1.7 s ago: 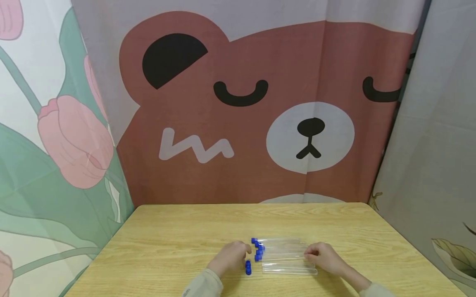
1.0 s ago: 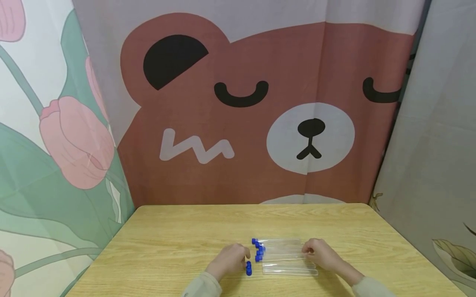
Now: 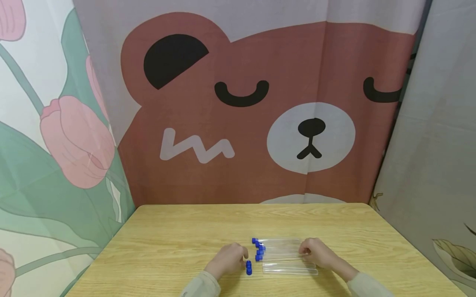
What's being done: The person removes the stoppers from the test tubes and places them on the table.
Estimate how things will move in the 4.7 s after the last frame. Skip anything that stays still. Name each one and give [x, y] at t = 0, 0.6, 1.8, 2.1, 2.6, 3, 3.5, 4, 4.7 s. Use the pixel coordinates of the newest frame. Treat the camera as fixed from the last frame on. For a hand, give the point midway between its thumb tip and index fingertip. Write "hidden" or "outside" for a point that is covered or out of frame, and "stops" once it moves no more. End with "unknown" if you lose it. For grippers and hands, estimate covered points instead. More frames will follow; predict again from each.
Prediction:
clear test tube: [285, 257] [285, 257] [286, 250] stops
blue stopper: [258, 258] [258, 258] [258, 249] [262, 248] [257, 246] stops
left hand: [248, 264] [248, 264] [247, 265] [248, 264] [252, 258] [261, 255] [263, 254] [260, 254] [258, 253]
right hand: [303, 259] [304, 262] [304, 255] [304, 252] [306, 250] stops

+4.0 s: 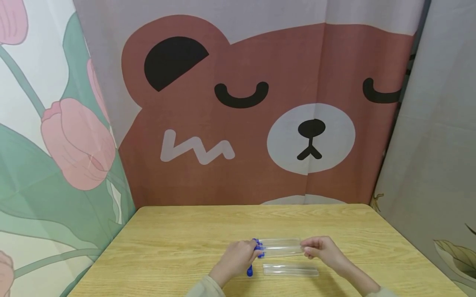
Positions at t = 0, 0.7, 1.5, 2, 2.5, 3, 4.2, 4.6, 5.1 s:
clear test tube: [286, 248] [286, 249] [286, 251] [287, 252] [287, 254] [288, 255] [287, 257] stops
left hand: [260, 255] [259, 254] [258, 257] [257, 259] [258, 260] [257, 261] stops
right hand: [304, 248] [304, 249] [307, 249] [308, 250] [310, 253] [310, 255] [307, 259] stops

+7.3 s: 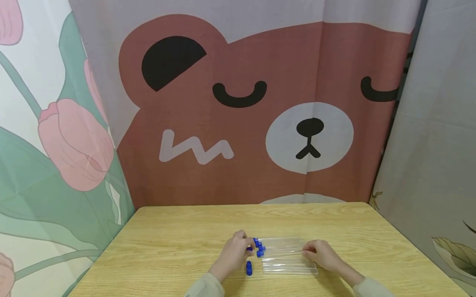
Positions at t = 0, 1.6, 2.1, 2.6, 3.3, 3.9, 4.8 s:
blue stopper: [249, 248] hidden [249, 259] stops

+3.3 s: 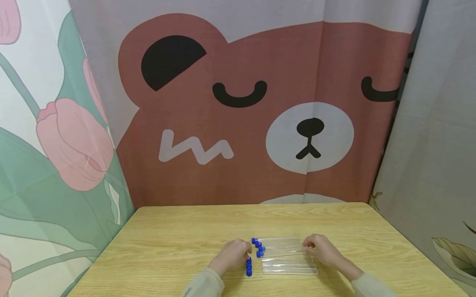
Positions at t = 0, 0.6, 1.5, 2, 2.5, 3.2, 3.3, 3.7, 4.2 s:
blue stopper: [260, 254] [260, 254] [260, 253] [260, 254] [260, 255] [258, 247] stops

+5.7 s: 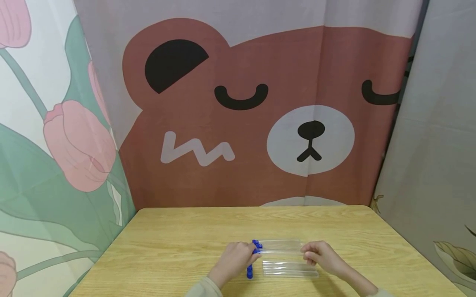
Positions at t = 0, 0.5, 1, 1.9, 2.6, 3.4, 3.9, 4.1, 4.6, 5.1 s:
blue stopper: [255, 251] [255, 252] [256, 253] [256, 260] [254, 260] [253, 262] stops
left hand: [257, 258] [258, 259] [259, 259] [257, 267] [256, 268] stops

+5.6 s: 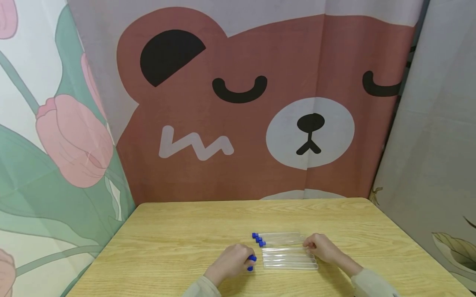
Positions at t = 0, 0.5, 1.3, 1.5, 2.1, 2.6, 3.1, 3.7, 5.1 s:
blue stopper: [253, 258] [252, 259] [252, 257] [252, 255] [252, 249] [250, 241] [249, 243] [249, 246] [250, 249]
left hand: [255, 265] [255, 265] [257, 263] [257, 259] [257, 252] [255, 245] [254, 245] [253, 246] [251, 248]

